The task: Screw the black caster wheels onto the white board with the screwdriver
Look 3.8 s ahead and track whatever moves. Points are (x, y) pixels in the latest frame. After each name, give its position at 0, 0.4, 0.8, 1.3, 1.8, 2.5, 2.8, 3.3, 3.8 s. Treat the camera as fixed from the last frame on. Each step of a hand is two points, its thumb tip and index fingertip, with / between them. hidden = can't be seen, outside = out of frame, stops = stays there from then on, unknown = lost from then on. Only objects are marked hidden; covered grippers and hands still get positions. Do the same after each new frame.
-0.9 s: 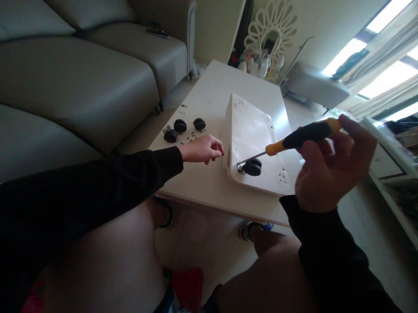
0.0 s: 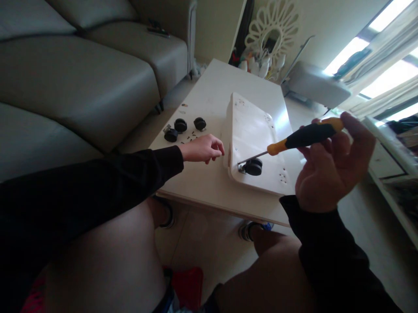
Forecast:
left hand: (220, 156)/(223, 158) (220, 156)/(222, 158) (220, 156)/(222, 158) (237, 161)/(240, 161) (239, 159)/(238, 163) (239, 152)/(241, 160) (237, 148)/(239, 159) stops
right hand: (311, 147)/(347, 119) (307, 146)/(345, 120) (297, 147)/(348, 121) (300, 148)/(356, 121) (302, 148)/(347, 121) (296, 149)/(349, 123) (300, 149)/(345, 120) stops

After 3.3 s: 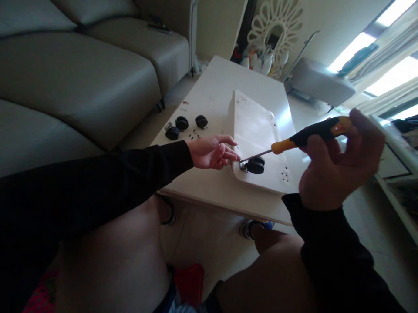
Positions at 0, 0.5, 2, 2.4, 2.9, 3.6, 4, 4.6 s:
right hand: (306, 144)/(354, 116) (304, 144)/(354, 118) (314, 146)/(356, 118) (315, 145)/(354, 118) (312, 146)/(356, 120) (311, 151)/(354, 118) (305, 147)/(355, 119) (306, 149)/(357, 119)

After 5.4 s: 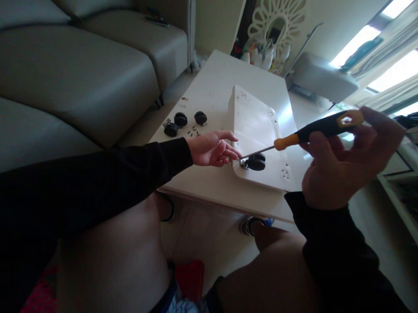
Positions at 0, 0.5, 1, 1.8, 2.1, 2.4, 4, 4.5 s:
right hand: (306, 142)/(361, 114) (305, 146)/(364, 114) (313, 146)/(366, 110) (316, 143)/(371, 111) (306, 142)/(366, 113) (315, 142)/(368, 114) (316, 143)/(368, 109) (314, 150)/(381, 114)

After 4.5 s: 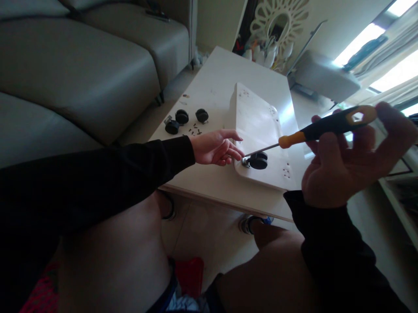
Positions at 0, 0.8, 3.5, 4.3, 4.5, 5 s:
black and yellow screwdriver: (320, 129) (322, 130) hidden (345, 136) stops
left hand: (245, 142)/(246, 154) (246, 144)/(247, 156) (242, 157)/(243, 156) (243, 159)/(245, 158) (245, 158)/(245, 159) (246, 155)/(243, 155)
right hand: (316, 149)/(384, 114) (322, 143)/(382, 111) unknown

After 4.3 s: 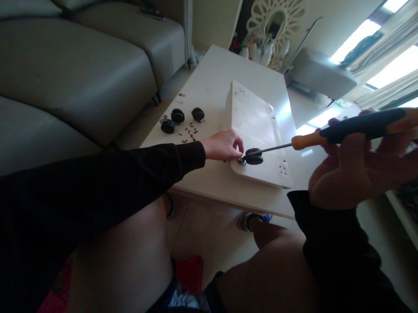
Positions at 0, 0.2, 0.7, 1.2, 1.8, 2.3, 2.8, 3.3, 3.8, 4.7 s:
black and yellow screwdriver: (344, 132) (343, 132) (342, 132) (354, 136) (372, 142) (354, 140) (340, 139) (339, 138) (332, 141) (311, 137)
small dark screw: (242, 155) (243, 155) (243, 152) (219, 128) (197, 132) hidden hidden hidden hidden hidden
left hand: (241, 158)/(243, 157) (243, 157)/(243, 158) (244, 154)/(241, 154) (221, 130)/(217, 129) (197, 136)/(195, 133) (220, 129)/(221, 124) (248, 164)/(257, 147) (244, 166)/(259, 161) (244, 160)/(252, 151) (243, 163)/(248, 151)
right hand: (336, 152)/outside (343, 140)/(413, 112) (347, 141)/(417, 110) (345, 160)/outside (367, 155)/outside unknown

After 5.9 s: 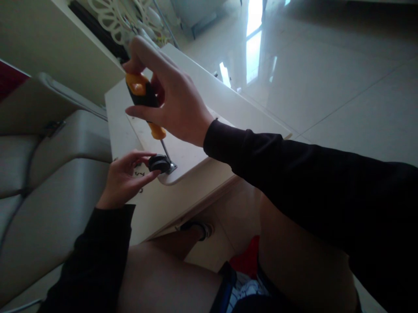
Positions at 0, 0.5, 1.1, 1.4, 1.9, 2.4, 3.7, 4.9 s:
black and yellow screwdriver: (148, 110) (140, 110) (136, 111) (137, 110) (138, 109) (141, 108) (144, 107) (139, 107)
right hand: (132, 108)/(119, 39) (149, 98)/(114, 41) (136, 103)/(104, 71) (128, 99)/(110, 65) (133, 96)/(101, 67) (137, 98)/(111, 62) (154, 93)/(120, 48) (138, 98)/(112, 63)

